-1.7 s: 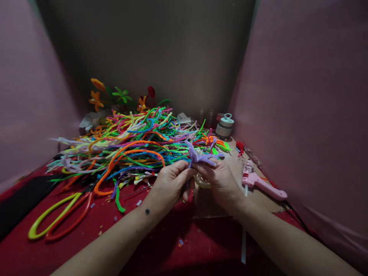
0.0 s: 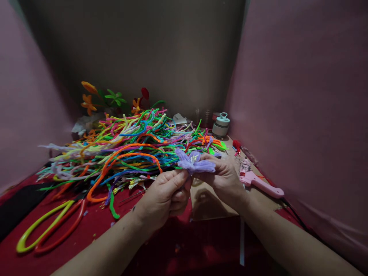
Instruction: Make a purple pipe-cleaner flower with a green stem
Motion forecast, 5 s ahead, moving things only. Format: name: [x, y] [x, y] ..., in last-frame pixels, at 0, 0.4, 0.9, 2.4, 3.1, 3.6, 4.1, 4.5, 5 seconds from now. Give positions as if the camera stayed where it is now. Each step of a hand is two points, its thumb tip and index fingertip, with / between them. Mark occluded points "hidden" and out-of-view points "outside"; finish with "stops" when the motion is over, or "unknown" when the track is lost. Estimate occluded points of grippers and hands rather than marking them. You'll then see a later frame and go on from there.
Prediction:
small round thread spool: [199, 186] [201, 189] [202, 190] [200, 190] [197, 185] [201, 196] [202, 191] [202, 187] [203, 183]
left hand: [186, 170]/[181, 191] [186, 168]/[180, 187] [190, 170]/[186, 189] [190, 178]/[192, 177] [185, 171]/[187, 178] [186, 174]/[186, 180] [190, 171]/[184, 183] [190, 170]/[188, 182] [191, 173]/[192, 181]
right hand: [195, 173]/[190, 173] [193, 176]/[189, 163] [194, 173]/[191, 166] [192, 170]/[190, 164] [190, 179]/[187, 172] [192, 182]/[186, 171] [194, 172]/[190, 170] [194, 172]/[194, 178] [197, 168]/[202, 178]

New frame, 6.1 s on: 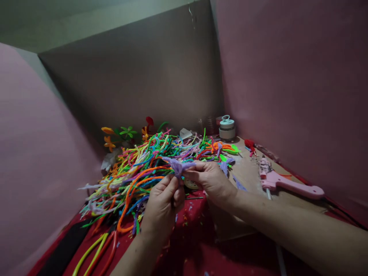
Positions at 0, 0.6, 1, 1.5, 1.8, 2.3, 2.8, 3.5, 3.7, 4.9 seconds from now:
purple pipe-cleaner flower: [178, 166] [182, 174] [179, 175] [181, 173] [180, 174] [179, 176] [182, 173] [178, 182] [177, 183] [179, 173]
small round thread spool: [191, 183] hidden hidden hidden hidden [192, 195] [192, 194] [192, 203] [192, 205] [191, 196]
left hand: [180, 176]/[179, 186] [180, 186]/[183, 194] [180, 186]/[183, 199] [180, 189]/[181, 191] [178, 187]/[180, 192] [179, 185]/[177, 196] [184, 185]/[184, 191] [178, 195]/[176, 207] [177, 195]/[177, 206] [174, 187]/[176, 192]
right hand: [182, 173]/[182, 176] [180, 184]/[186, 189] [180, 182]/[183, 189] [180, 182]/[177, 186] [181, 183]/[176, 183] [180, 185]/[180, 184] [184, 182]/[182, 186] [180, 194]/[182, 193] [180, 193]/[181, 193] [181, 184]/[176, 185]

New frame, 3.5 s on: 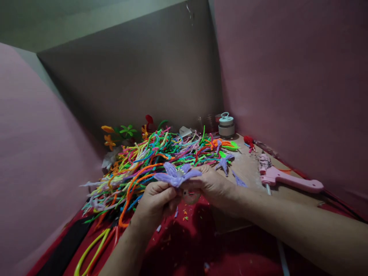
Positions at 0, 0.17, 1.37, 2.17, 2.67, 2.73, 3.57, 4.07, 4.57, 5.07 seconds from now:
purple pipe-cleaner flower: [178, 176] [177, 177] [179, 168] [182, 172] [183, 169] [182, 169] [181, 169] [182, 169] [176, 167] [177, 167]
small round thread spool: [191, 195] [192, 197] [190, 189] [192, 191] [192, 185] [192, 185] [193, 190] [192, 189] [188, 187] hidden
left hand: [178, 189]/[176, 201] [177, 190]/[177, 201] [173, 182]/[176, 187] [179, 180]/[180, 193] [182, 181]/[183, 183] [181, 182]/[183, 184] [179, 180]/[179, 190] [182, 185]/[183, 189] [177, 180]/[177, 191] [176, 178]/[173, 191]
right hand: [180, 187]/[182, 187] [180, 186]/[181, 187] [180, 178]/[175, 180] [182, 182]/[181, 184] [181, 176]/[179, 178] [181, 175]/[178, 178] [181, 178]/[179, 179] [181, 179]/[178, 174] [181, 176]/[178, 182] [179, 177]/[178, 182]

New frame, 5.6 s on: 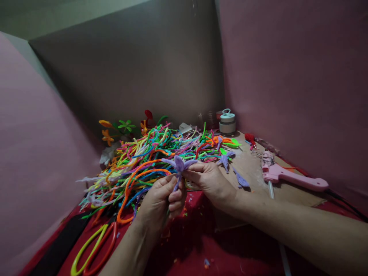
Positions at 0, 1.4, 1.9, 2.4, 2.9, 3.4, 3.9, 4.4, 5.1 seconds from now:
left hand: [179, 178]/[180, 187] [182, 179]/[183, 188] [182, 176]/[181, 186] [179, 176]/[180, 188] [179, 176]/[180, 188] [176, 173]/[176, 185] [177, 176]/[179, 186] [173, 172]/[182, 190] [179, 176]/[180, 187]
right hand: [181, 171]/[184, 183] [181, 170]/[186, 181] [179, 172]/[180, 181] [181, 174]/[182, 174] [181, 173]/[185, 180] [180, 177]/[183, 182] [182, 176]/[184, 182] [181, 175]/[183, 180] [182, 177]/[191, 181]

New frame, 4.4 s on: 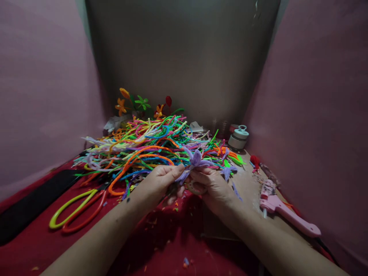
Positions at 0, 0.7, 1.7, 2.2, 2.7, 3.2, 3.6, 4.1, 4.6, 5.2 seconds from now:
left hand: [184, 166]/[185, 186] [188, 172]/[185, 182] [189, 178]/[188, 182] [187, 170]/[185, 182] [189, 174]/[186, 183] [187, 172]/[181, 183] [187, 173]/[184, 185] [188, 179]/[189, 182] [187, 175]/[187, 186] [187, 176]/[185, 187]
right hand: [191, 172]/[190, 177] [191, 174]/[198, 181] [192, 171]/[198, 180] [191, 172]/[196, 180] [192, 170]/[198, 178] [190, 171]/[187, 168] [190, 172]/[190, 176] [190, 172]/[191, 174] [190, 174]/[190, 179] [190, 174]/[189, 174]

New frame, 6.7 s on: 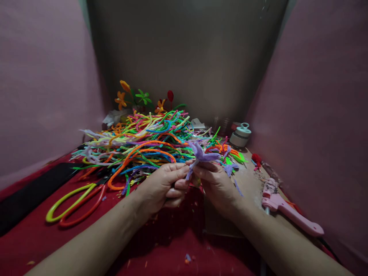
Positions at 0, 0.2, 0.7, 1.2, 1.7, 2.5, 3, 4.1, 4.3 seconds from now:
purple pipe-cleaner flower: [200, 156] [201, 156] [200, 154] [202, 153] [203, 156] [206, 154] [211, 159] [203, 159] [201, 159]
left hand: [191, 169]/[190, 176] [191, 169]/[189, 180] [190, 169]/[188, 179] [192, 170]/[192, 178] [189, 171]/[191, 178] [192, 170]/[193, 181] [188, 160]/[189, 158] [195, 166]/[196, 179] [193, 171]/[193, 181]
right hand: [194, 169]/[191, 166] [195, 170]/[194, 167] [191, 172]/[187, 163] [194, 171]/[193, 175] [192, 172]/[191, 165] [194, 170]/[193, 171] [201, 166]/[196, 161] [203, 167]/[193, 170] [203, 167]/[194, 172]

